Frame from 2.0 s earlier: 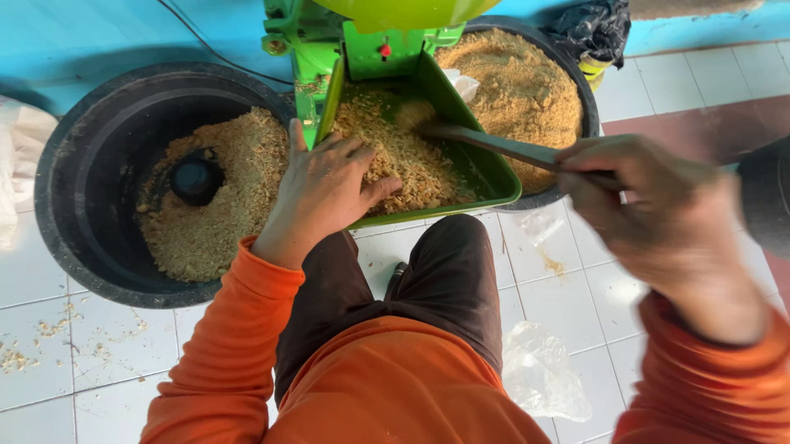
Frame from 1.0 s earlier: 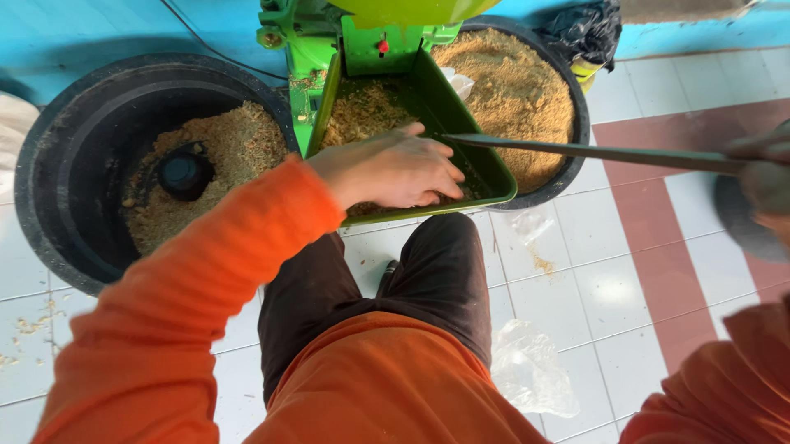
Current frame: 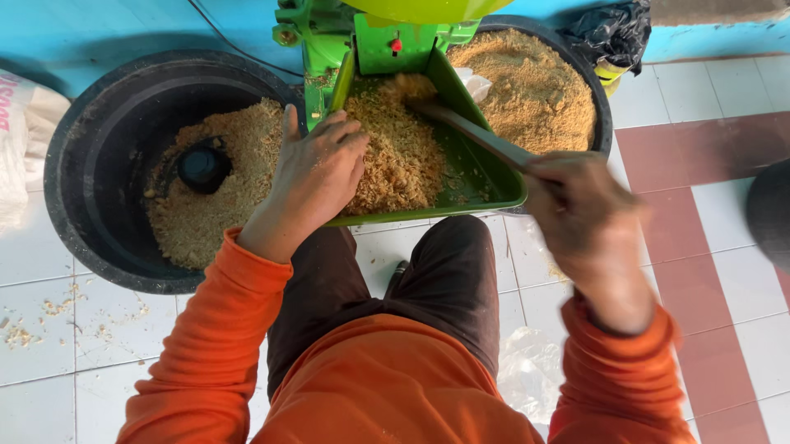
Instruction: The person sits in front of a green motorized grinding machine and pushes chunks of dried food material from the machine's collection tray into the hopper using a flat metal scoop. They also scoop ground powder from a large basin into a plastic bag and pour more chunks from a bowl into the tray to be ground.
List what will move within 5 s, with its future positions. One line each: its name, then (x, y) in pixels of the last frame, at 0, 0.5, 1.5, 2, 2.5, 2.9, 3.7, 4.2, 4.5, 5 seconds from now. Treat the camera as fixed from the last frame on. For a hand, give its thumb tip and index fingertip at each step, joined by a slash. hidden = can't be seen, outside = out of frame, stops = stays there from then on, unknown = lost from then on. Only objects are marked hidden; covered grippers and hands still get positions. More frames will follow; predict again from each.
long-handled flat scoop: (479, 136) (443, 124) (445, 139) (426, 144) (421, 120) (434, 147) (413, 136) (458, 147) (448, 130) (461, 149)
left hand: (359, 156)/(364, 140) (330, 160)/(328, 168) (343, 100)/(350, 104) (348, 140)/(353, 124) (343, 142)/(350, 129) (336, 140)/(343, 138) (336, 140)/(338, 141) (355, 143)/(365, 118) (386, 164)/(383, 156) (372, 162)/(372, 152)
right hand: (529, 174)/(543, 173) (459, 160)/(465, 153) (496, 186)/(506, 180) (445, 182)/(453, 173) (428, 162)/(432, 150) (486, 183)/(493, 179) (429, 191)/(435, 184) (481, 191)/(487, 179) (466, 171)/(470, 165) (497, 187)/(505, 180)

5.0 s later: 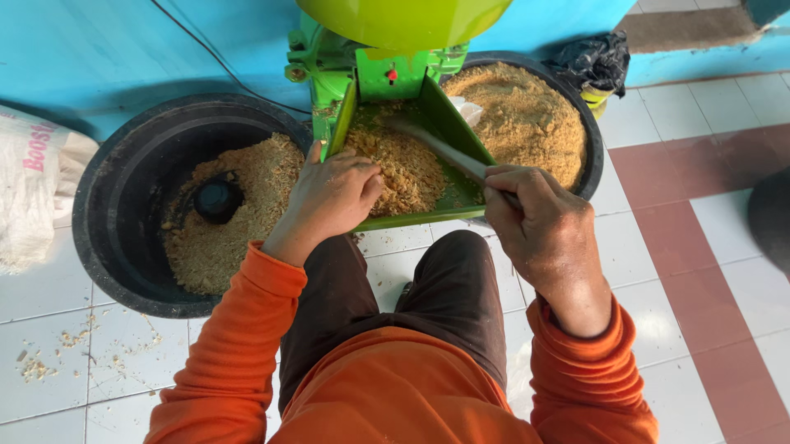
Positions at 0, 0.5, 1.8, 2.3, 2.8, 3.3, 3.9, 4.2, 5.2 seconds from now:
long-handled flat scoop: (454, 157) (493, 156) (443, 140) (485, 167) (476, 169) (476, 156) (510, 195) (512, 205) (456, 145)
left hand: (375, 180)/(375, 172) (393, 188)/(383, 173) (342, 193)/(357, 194) (378, 124)/(380, 127) (364, 119)/(363, 128) (371, 112)/(380, 109) (403, 139)/(406, 138) (408, 144)/(405, 143) (379, 153)/(390, 158)
right hand: (489, 190)/(495, 182) (548, 183)/(557, 179) (461, 167)/(467, 162) (544, 213)/(557, 212) (514, 212)/(522, 206) (527, 200)/(530, 191) (570, 243)/(582, 244) (566, 260)/(579, 254) (484, 181)/(487, 175)

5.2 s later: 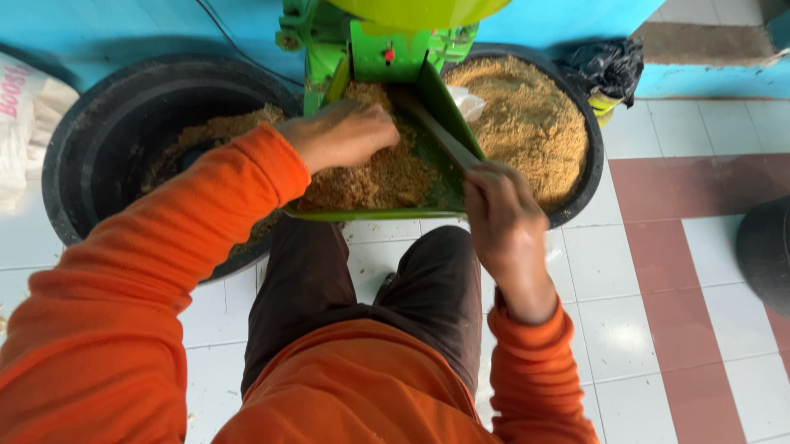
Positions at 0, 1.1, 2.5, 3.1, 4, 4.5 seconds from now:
long-handled flat scoop: (447, 139) (490, 204) (433, 190) (301, 196) (274, 210) (385, 199)
left hand: (370, 138)/(381, 144) (415, 91)/(430, 91) (421, 237)/(441, 182) (321, 279)/(341, 247) (288, 271)/(302, 258) (400, 265)/(412, 215)
right hand: (472, 181)/(476, 176) (540, 267)/(548, 261) (530, 261)/(527, 236) (514, 202)/(527, 207) (511, 177)/(514, 166) (494, 192)/(494, 189)

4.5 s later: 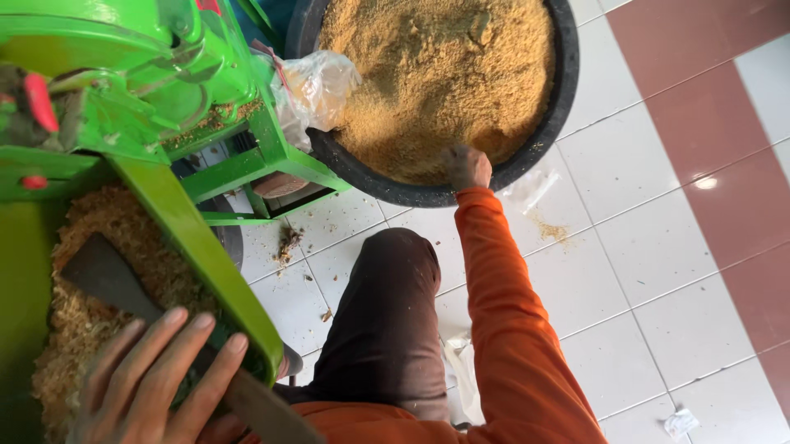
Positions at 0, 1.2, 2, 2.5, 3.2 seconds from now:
long-handled flat scoop: (191, 345) (472, 129) (393, 121) (327, 85) (423, 100)
left hand: (247, 415)/(240, 346) (317, 368)/(326, 291) (294, 397)/(311, 338) (314, 387)/(301, 348) (294, 384)/(298, 339)
right hand: (445, 142)/(447, 136) (582, 169)/(571, 169) (464, 123)/(456, 127) (338, 82)/(330, 73) (479, 95)/(484, 95)

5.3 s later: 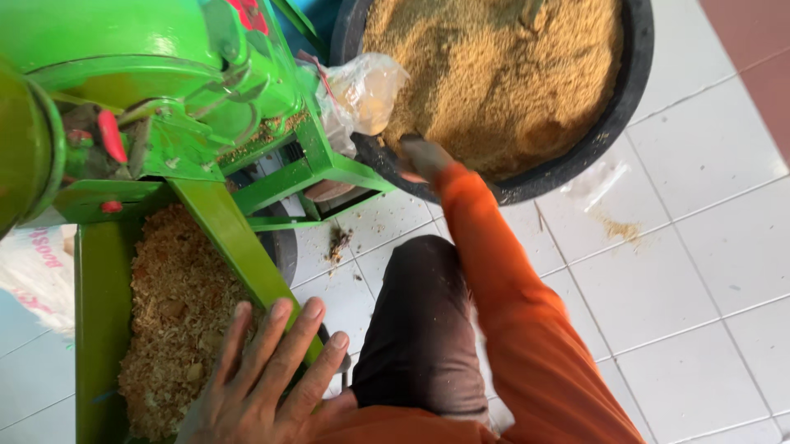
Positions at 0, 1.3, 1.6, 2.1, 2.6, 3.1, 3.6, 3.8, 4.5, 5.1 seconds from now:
long-handled flat scoop: (395, 148) (468, 160) (468, 160) (468, 160) (468, 160) (468, 160) (468, 160) (468, 160) (462, 160) (436, 130)
clear plastic bag sleeve: (359, 96) (363, 96) (375, 99) (395, 84) (373, 91) stops
left hand: (358, 398)/(348, 328) (413, 51)/(414, 26) (426, 87)/(433, 26) (388, 120)/(408, 69) (355, 90)/(374, 44) (361, 86)/(383, 41) (359, 76)/(382, 25) (367, 63)/(392, 8) (367, 334)/(378, 262) (342, 346)/(377, 285)
right hand: (403, 139)/(399, 143) (403, 106)/(354, 68) (413, 100)/(373, 61) (330, 167)/(297, 163) (353, 96)/(320, 82) (351, 90)/(326, 78) (343, 102)/(324, 89) (327, 139)/(307, 130) (478, 173)/(483, 159) (445, 141)/(443, 125)

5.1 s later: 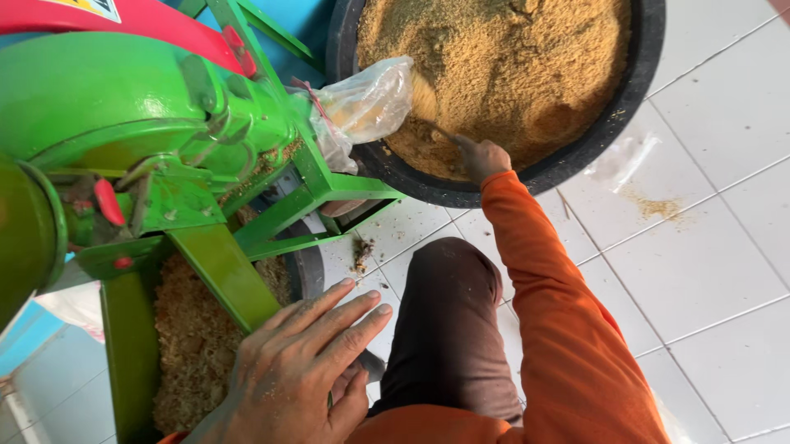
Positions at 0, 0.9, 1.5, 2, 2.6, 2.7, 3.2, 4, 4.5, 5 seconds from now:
long-handled flat scoop: (442, 131) (464, 104) (377, 107) (365, 110) (387, 100) (410, 91) hidden hidden (491, 131) (419, 147)
left hand: (354, 371)/(381, 307) (363, 409)/(377, 310) (339, 366)/(375, 321) (340, 366)/(376, 324) (374, 159)/(381, 94) (381, 138)/(389, 71) (384, 127)/(404, 60) (390, 136)/(416, 65) (400, 122)/(422, 57) (310, 297)/(311, 232)
right hand: (453, 140)/(449, 124) (514, 122)/(509, 99) (402, 112)/(391, 90) (378, 96)/(369, 97) (379, 89)/(381, 83) (421, 76)/(420, 72) (317, 93)/(314, 92) (386, 87)/(385, 88) (539, 132)/(543, 127) (444, 157)/(445, 150)

